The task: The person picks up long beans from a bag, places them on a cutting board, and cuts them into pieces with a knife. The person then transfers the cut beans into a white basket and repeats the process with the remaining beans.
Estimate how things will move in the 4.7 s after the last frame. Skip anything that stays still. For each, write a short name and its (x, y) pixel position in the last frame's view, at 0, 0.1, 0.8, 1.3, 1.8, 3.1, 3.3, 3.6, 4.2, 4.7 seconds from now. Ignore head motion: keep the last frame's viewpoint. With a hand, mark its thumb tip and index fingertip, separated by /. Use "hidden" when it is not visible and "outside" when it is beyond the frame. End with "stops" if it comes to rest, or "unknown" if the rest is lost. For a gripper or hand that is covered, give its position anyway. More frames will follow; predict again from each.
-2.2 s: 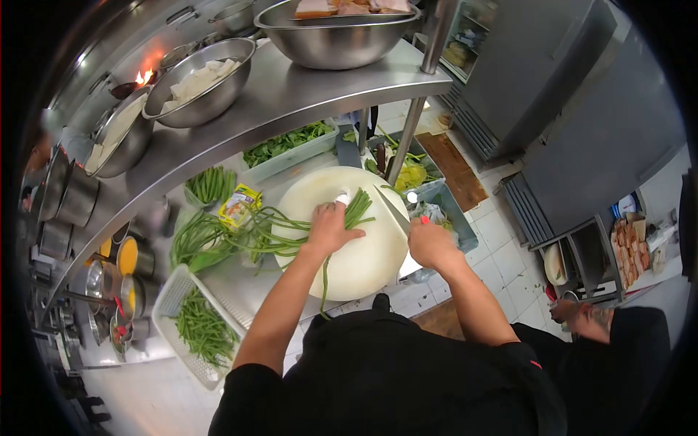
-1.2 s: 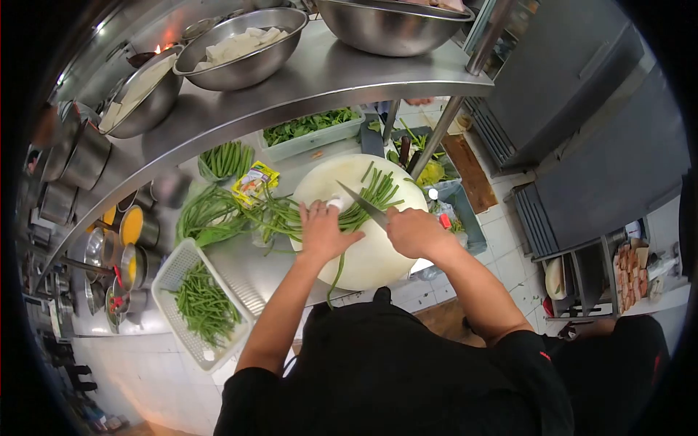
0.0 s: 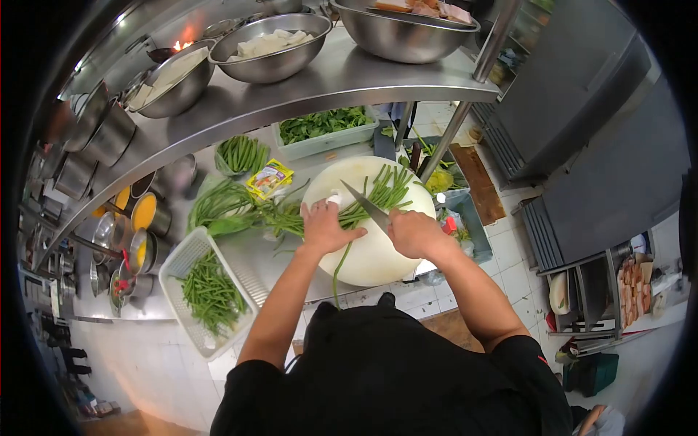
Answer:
large kitchen knife with black handle: (374, 211) (367, 216) (373, 211) (392, 215) (354, 239) (364, 222) (367, 223) (344, 247) (361, 227) (337, 252)
bunch of long green beans: (334, 216) (338, 218) (338, 218) (354, 220) (354, 221) (369, 204) (370, 206) (366, 207) stops
left hand: (357, 228)/(334, 199) (351, 237)/(324, 205) (342, 229)/(334, 217) (368, 233)/(350, 209) (340, 254)/(330, 236) (340, 245)/(337, 237) (350, 243)/(339, 225) (334, 262)/(321, 236) (341, 247)/(328, 225) (325, 259)/(318, 246)
right hand: (395, 227)/(399, 221) (390, 234)/(392, 225) (385, 223)/(391, 221) (407, 230)/(415, 228) (379, 257)/(381, 251) (380, 237)/(386, 233) (382, 236)/(391, 234) (371, 264)/(371, 257) (377, 239)/(386, 237) (362, 264)/(365, 259)

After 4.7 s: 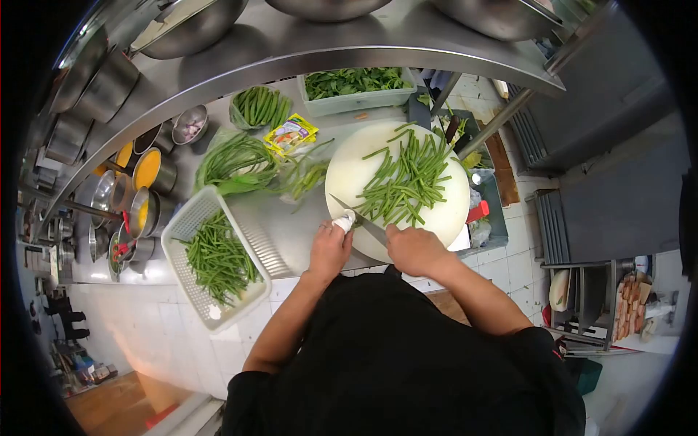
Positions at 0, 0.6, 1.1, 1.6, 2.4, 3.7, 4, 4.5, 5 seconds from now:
large kitchen knife with black handle: (370, 227) (466, 251) (408, 232) (260, 259) (462, 165) (498, 213) (495, 233) (480, 228) (475, 198)
bunch of long green beans: (405, 182) (414, 175) (411, 172) (215, 254) (427, 165) (408, 160) (407, 162) (400, 165) (404, 169)
left hand: (351, 231)/(346, 217) (398, 205)/(375, 157) (406, 202)/(395, 179) (234, 238)/(205, 229) (407, 195)/(370, 150) (446, 178)/(441, 164) (445, 188)/(452, 178) (434, 204)/(431, 190) (419, 203)/(390, 153)
right hand: (396, 243)/(399, 237) (473, 267)/(469, 268) (401, 235)/(399, 236) (262, 269)/(265, 270) (464, 187)/(468, 184) (506, 235)/(510, 234) (503, 254)/(507, 256) (490, 259)/(493, 254) (488, 220)/(488, 217)

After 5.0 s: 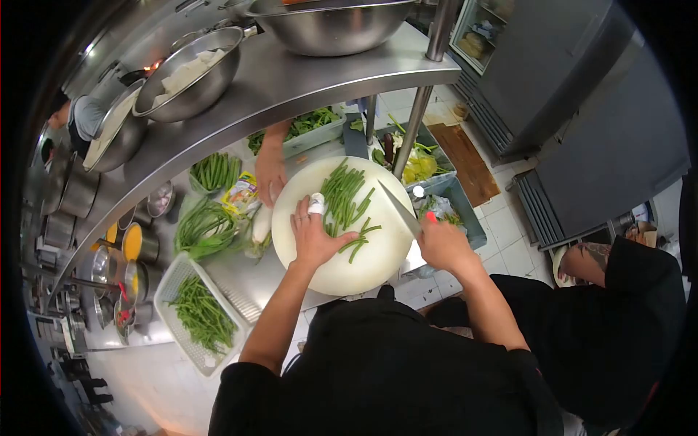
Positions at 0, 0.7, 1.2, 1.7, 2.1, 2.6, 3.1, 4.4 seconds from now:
large kitchen knife with black handle: (407, 216) (403, 224) (348, 224) (208, 301) (383, 240) (265, 269) (340, 209) hidden
bunch of long green beans: (344, 202) (339, 215) (323, 193) (209, 308) (208, 311) (208, 311) (208, 311) hidden
left hand: (354, 234)/(316, 194) (357, 238)/(318, 196) (330, 205)/(319, 191) (183, 295)/(170, 293) (299, 269)/(275, 249) (259, 272)/(238, 253) (209, 265)/(203, 249) (174, 251)/(171, 248)
right hand: (425, 234)/(428, 230) (412, 236)/(409, 239) (334, 231)/(335, 234) (206, 308)/(213, 307) (386, 257)/(382, 258) (263, 280)/(265, 285) (341, 243)/(337, 223) (203, 242)/(203, 234)

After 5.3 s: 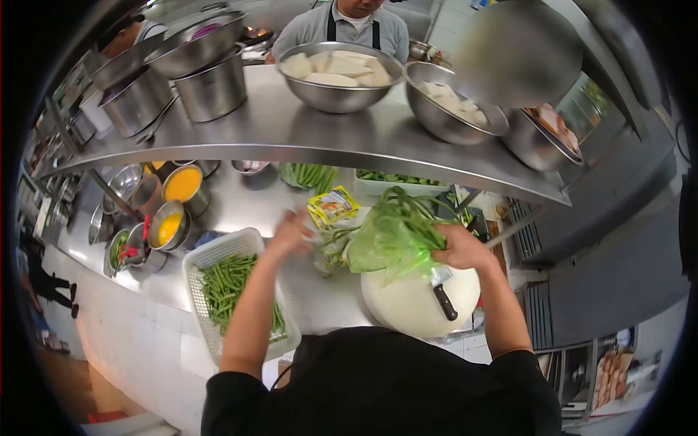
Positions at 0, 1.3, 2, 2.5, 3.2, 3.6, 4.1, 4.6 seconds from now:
bunch of long green beans: (407, 220) (414, 270) (438, 268) (438, 268) (423, 273) (429, 274) (446, 271) (446, 271)
translucent green plastic bag: (390, 239) (337, 274) (351, 290) (354, 282) (313, 266) (312, 256) (293, 252) (535, 270)
left hand: (304, 207)/(298, 215) (290, 260)/(286, 255) (322, 288)/(315, 274) (332, 283)/(322, 270) (248, 242)/(240, 233) (244, 208)/(239, 192) (204, 230)/(222, 201) (352, 221)/(341, 216)
right hand: (432, 255)/(427, 238) (439, 274)/(434, 262) (341, 275)/(338, 262) (343, 266)/(341, 250) (449, 244)/(447, 239) (455, 269)/(464, 252) (355, 302)/(357, 251) (558, 275)/(559, 265)

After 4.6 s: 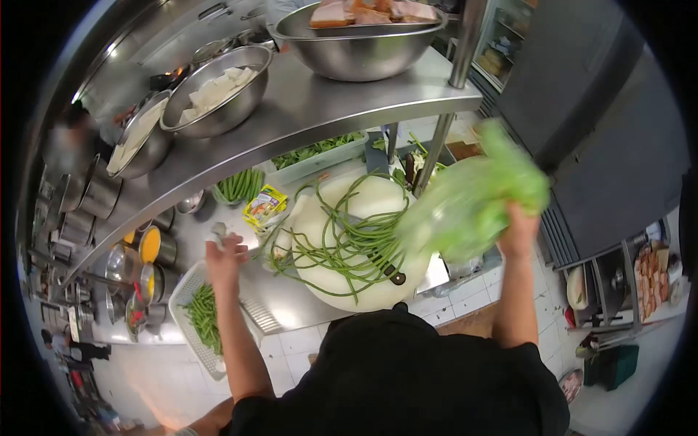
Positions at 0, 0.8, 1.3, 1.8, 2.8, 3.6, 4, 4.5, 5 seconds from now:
large kitchen knife with black handle: (372, 249) (370, 251) (446, 250) (415, 232) (436, 232) (394, 243) (387, 243) (445, 257) (439, 255)
bunch of long green beans: (351, 237) (349, 236) (330, 236) (332, 244) (334, 254) (333, 250) (331, 252) (321, 252) (321, 252)
translucent green plastic bag: (474, 201) (441, 180) stops
left hand: (230, 232)/(227, 229) (369, 266)/(354, 230) (360, 250)/(333, 215) (376, 261)/(367, 232) (381, 266)/(383, 262) (371, 265)/(354, 234) (367, 263)/(359, 238) (405, 234)/(381, 207) (413, 231)/(413, 213)
right hand: (507, 199)/(505, 184) (385, 279)/(393, 265) (477, 263)/(478, 249) (435, 252)/(434, 228) (452, 255)/(453, 230) (429, 273)/(411, 243) (417, 268)/(404, 243) (465, 281)/(463, 259) (456, 275)/(454, 254)

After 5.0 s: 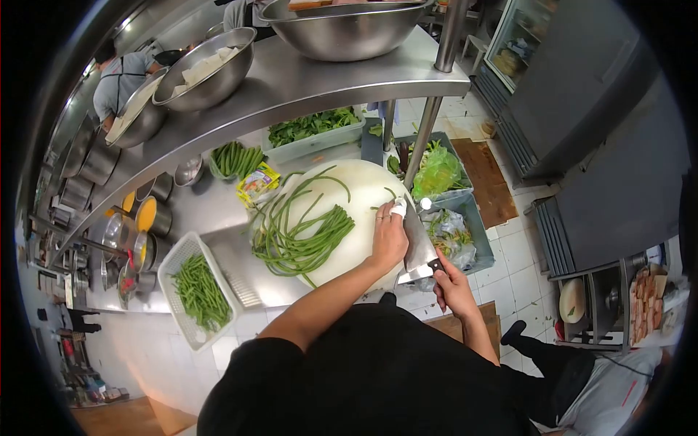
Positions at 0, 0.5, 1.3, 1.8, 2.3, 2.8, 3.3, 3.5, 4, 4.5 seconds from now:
large kitchen knife with black handle: (420, 246) (460, 244) (361, 224) (354, 236) (340, 232) (349, 229) (322, 248) (325, 246) (397, 243) (403, 244)
bunch of long green beans: (304, 232) (304, 232) (305, 229) (310, 235) (311, 233) (318, 229) (315, 234) (313, 236) (322, 226) (330, 212)
left hand: (397, 219)/(399, 200) (454, 213)/(464, 196) (351, 239)/(324, 206) (329, 260)/(314, 226) (326, 259)/(314, 226) (337, 249)/(317, 219) (319, 258)/(302, 221) (320, 258)/(304, 222) (347, 241)/(326, 204) (337, 203)/(329, 183)
right hand: (436, 269)/(437, 247) (468, 270)/(472, 246) (395, 252)/(381, 224) (381, 254)/(366, 232) (373, 250)/(354, 227) (377, 249)/(362, 222) (351, 274)/(337, 242) (346, 270)/(334, 243) (417, 273)/(417, 248) (422, 266)/(421, 246)

